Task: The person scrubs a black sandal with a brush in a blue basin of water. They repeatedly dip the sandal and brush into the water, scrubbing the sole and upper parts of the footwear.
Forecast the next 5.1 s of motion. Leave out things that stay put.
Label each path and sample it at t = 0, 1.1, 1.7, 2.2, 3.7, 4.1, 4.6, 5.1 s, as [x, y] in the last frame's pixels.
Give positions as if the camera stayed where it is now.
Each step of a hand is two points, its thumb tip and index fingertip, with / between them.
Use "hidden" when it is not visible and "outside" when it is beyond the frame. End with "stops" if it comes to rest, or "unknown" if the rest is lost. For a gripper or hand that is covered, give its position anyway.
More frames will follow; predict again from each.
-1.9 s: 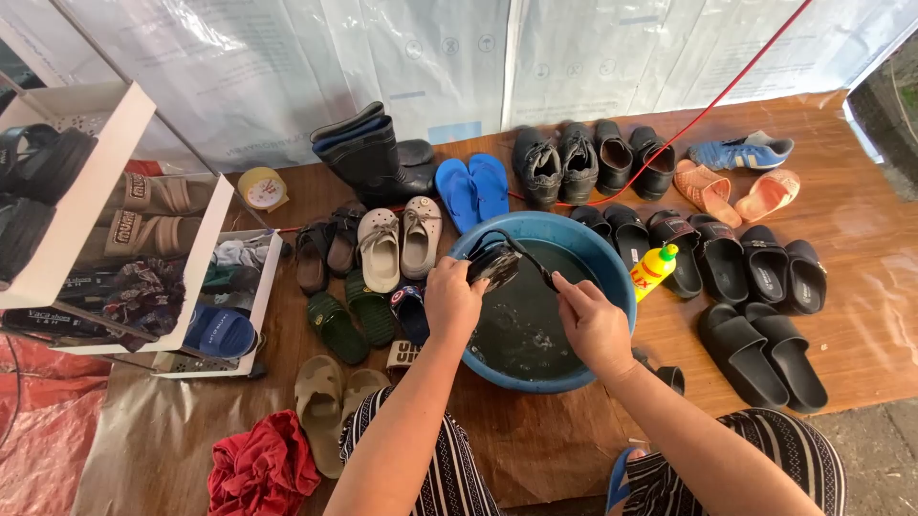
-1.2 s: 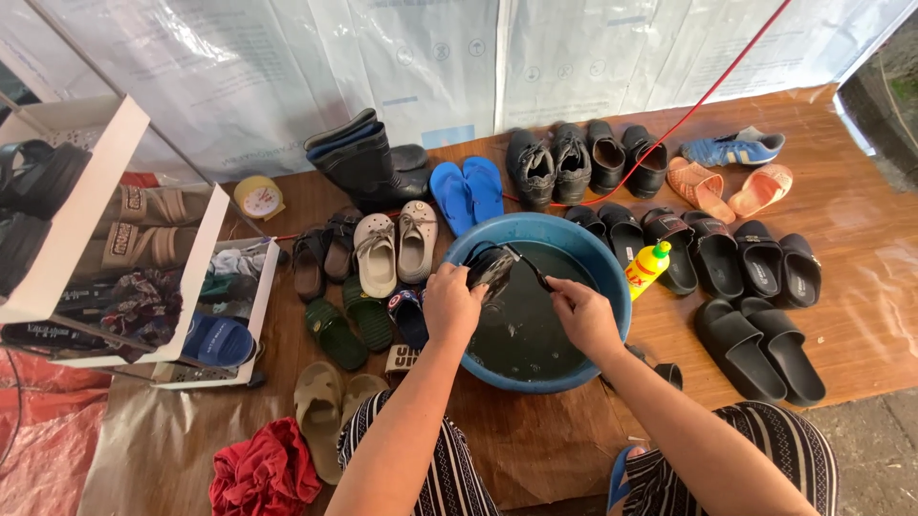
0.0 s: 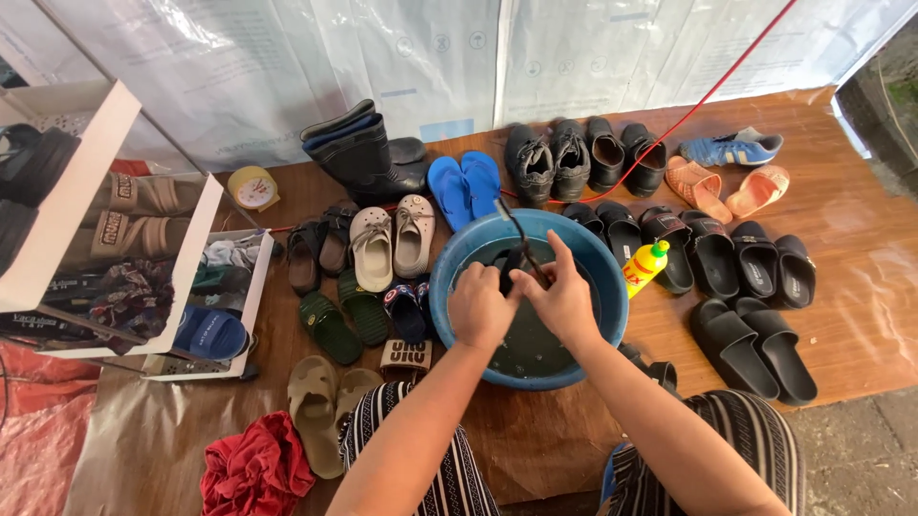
black two-strap sandal: [509, 269] [506, 318] [491, 306] [482, 299] [487, 306] stops
thin black scrub brush: [522, 244] [501, 270] [550, 329] [511, 295] [505, 289] [511, 291] [501, 301] [518, 290]
left hand: [516, 275]/[496, 292] [503, 302]/[501, 279] [484, 290]/[479, 278] [474, 282]/[465, 273] stops
right hand: [514, 276]/[553, 236] [518, 304]/[532, 227] [557, 349]/[556, 346] [523, 315]/[518, 292] [516, 326]/[516, 301] [513, 327]/[517, 301] [506, 324]/[508, 300] [524, 322]/[526, 303]

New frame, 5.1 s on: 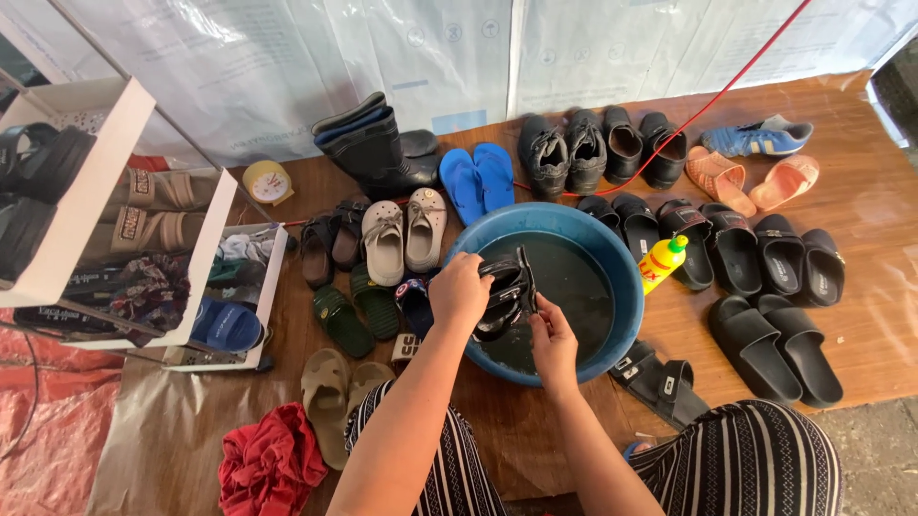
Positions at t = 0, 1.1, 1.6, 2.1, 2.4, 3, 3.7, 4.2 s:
black two-strap sandal: [501, 295] [504, 281] [516, 285] [498, 282] [487, 276] [496, 275] [489, 264] [499, 274]
thin black scrub brush: [529, 284] [507, 302] [496, 323] [559, 283] [536, 321] [504, 290] [475, 305] [497, 302]
left hand: [488, 277]/[477, 266] [478, 275]/[467, 264] [486, 279]/[475, 267] [472, 270]/[459, 263] [464, 264]/[450, 261] [485, 268]/[467, 266] [469, 256]/[456, 261] [481, 263]/[468, 263]
right hand: [536, 317]/[538, 296] [510, 331]/[507, 310] [490, 336]/[496, 315] [558, 308]/[562, 292] [546, 341]/[542, 327] [505, 322]/[507, 292] [481, 349]/[482, 316] [489, 335]/[499, 306]

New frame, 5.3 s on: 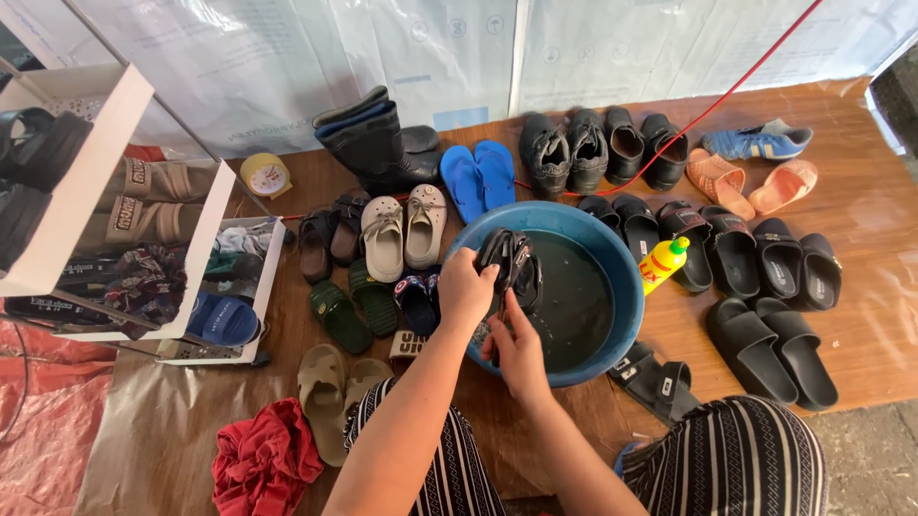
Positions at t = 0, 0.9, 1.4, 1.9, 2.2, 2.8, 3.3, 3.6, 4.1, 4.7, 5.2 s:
black two-strap sandal: [509, 269] [499, 269] [499, 268] [498, 274] [497, 274] [504, 275] [502, 281] [511, 282] [517, 289] [498, 284] [499, 287]
thin black scrub brush: [506, 287] [506, 279] [499, 285] [524, 280] [499, 284] [512, 277] [548, 264] [562, 242] [557, 246] [516, 279] [535, 278]
left hand: [494, 264]/[478, 262] [477, 254]/[466, 249] [475, 257]/[463, 250] [480, 256]/[469, 250] [474, 258]/[467, 251] [486, 257]/[476, 251] [486, 260]/[477, 250] [493, 262]/[490, 247] [502, 284]/[499, 264] [478, 266]/[471, 255] [474, 265]/[467, 254]
right hand: [496, 323]/[510, 291] [518, 319]/[516, 286] [510, 323]/[506, 292] [529, 314]/[528, 283] [512, 324]/[505, 295] [528, 316]/[523, 287] [544, 301]/[551, 280] [538, 270]/[541, 274] [526, 279]/[536, 285] [525, 315]/[521, 287] [543, 311]/[543, 286]

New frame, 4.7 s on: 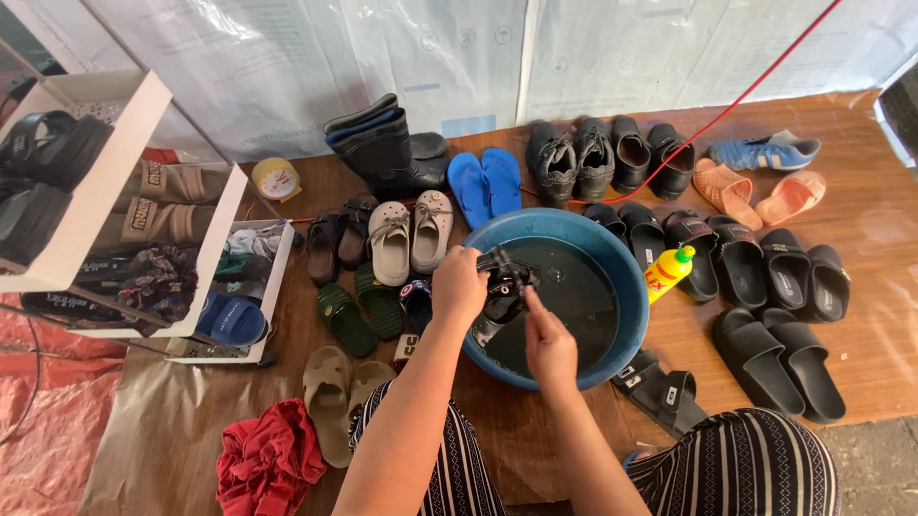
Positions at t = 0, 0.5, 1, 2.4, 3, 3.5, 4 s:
thin black scrub brush: [521, 284] [540, 283] [538, 328] [520, 278] [544, 287] [547, 286] [510, 277]
right hand: [529, 319]/[526, 291] [548, 316]/[548, 291] [553, 346]/[549, 332] [537, 326]/[531, 293] [552, 326]/[552, 299] [556, 326]/[555, 298] [531, 324]/[523, 293]

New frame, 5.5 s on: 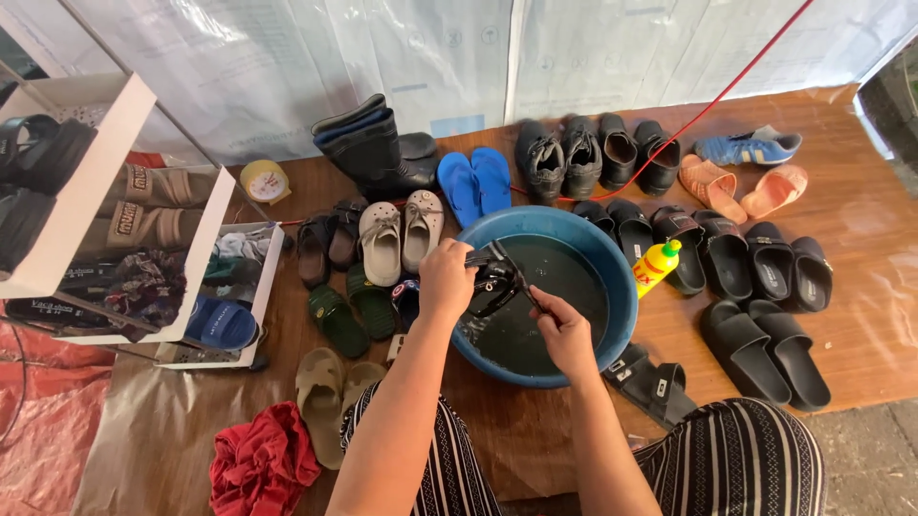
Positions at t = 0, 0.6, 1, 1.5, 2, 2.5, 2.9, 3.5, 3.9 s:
thin black scrub brush: [518, 278] [544, 318] [519, 281] [512, 279] [512, 276] [514, 274] [534, 282] [540, 282] [501, 275]
right hand: [544, 320]/[531, 290] [558, 345]/[553, 333] [540, 316]/[533, 291] [535, 317]/[525, 290] [534, 321]/[525, 291] [530, 320]/[525, 291] [550, 321]/[546, 294] [553, 320]/[548, 295] [528, 323]/[518, 294]

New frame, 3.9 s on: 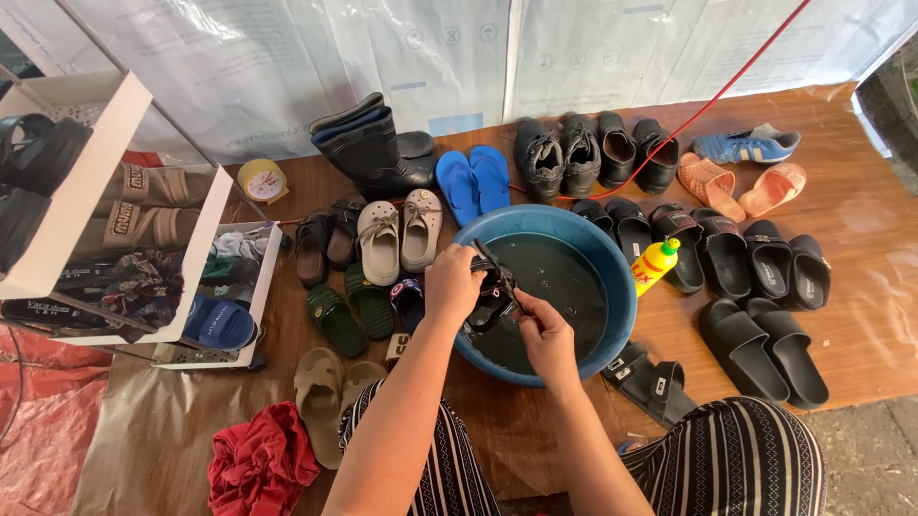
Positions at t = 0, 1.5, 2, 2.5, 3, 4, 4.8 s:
black two-strap sandal: [491, 294] [521, 299] [489, 291] stops
thin black scrub brush: [499, 274] [575, 259] [551, 315] [537, 275] [522, 276] [506, 277] [532, 277]
left hand: [482, 269]/[475, 259] [497, 286]/[495, 268] [482, 273]/[474, 261] [482, 269]/[472, 259] stops
right hand: [527, 322]/[516, 293] [552, 291]/[559, 278] [558, 340]/[559, 326] [544, 309]/[545, 287] [535, 313]/[534, 291] [520, 315]/[520, 293] [545, 315]/[539, 296]

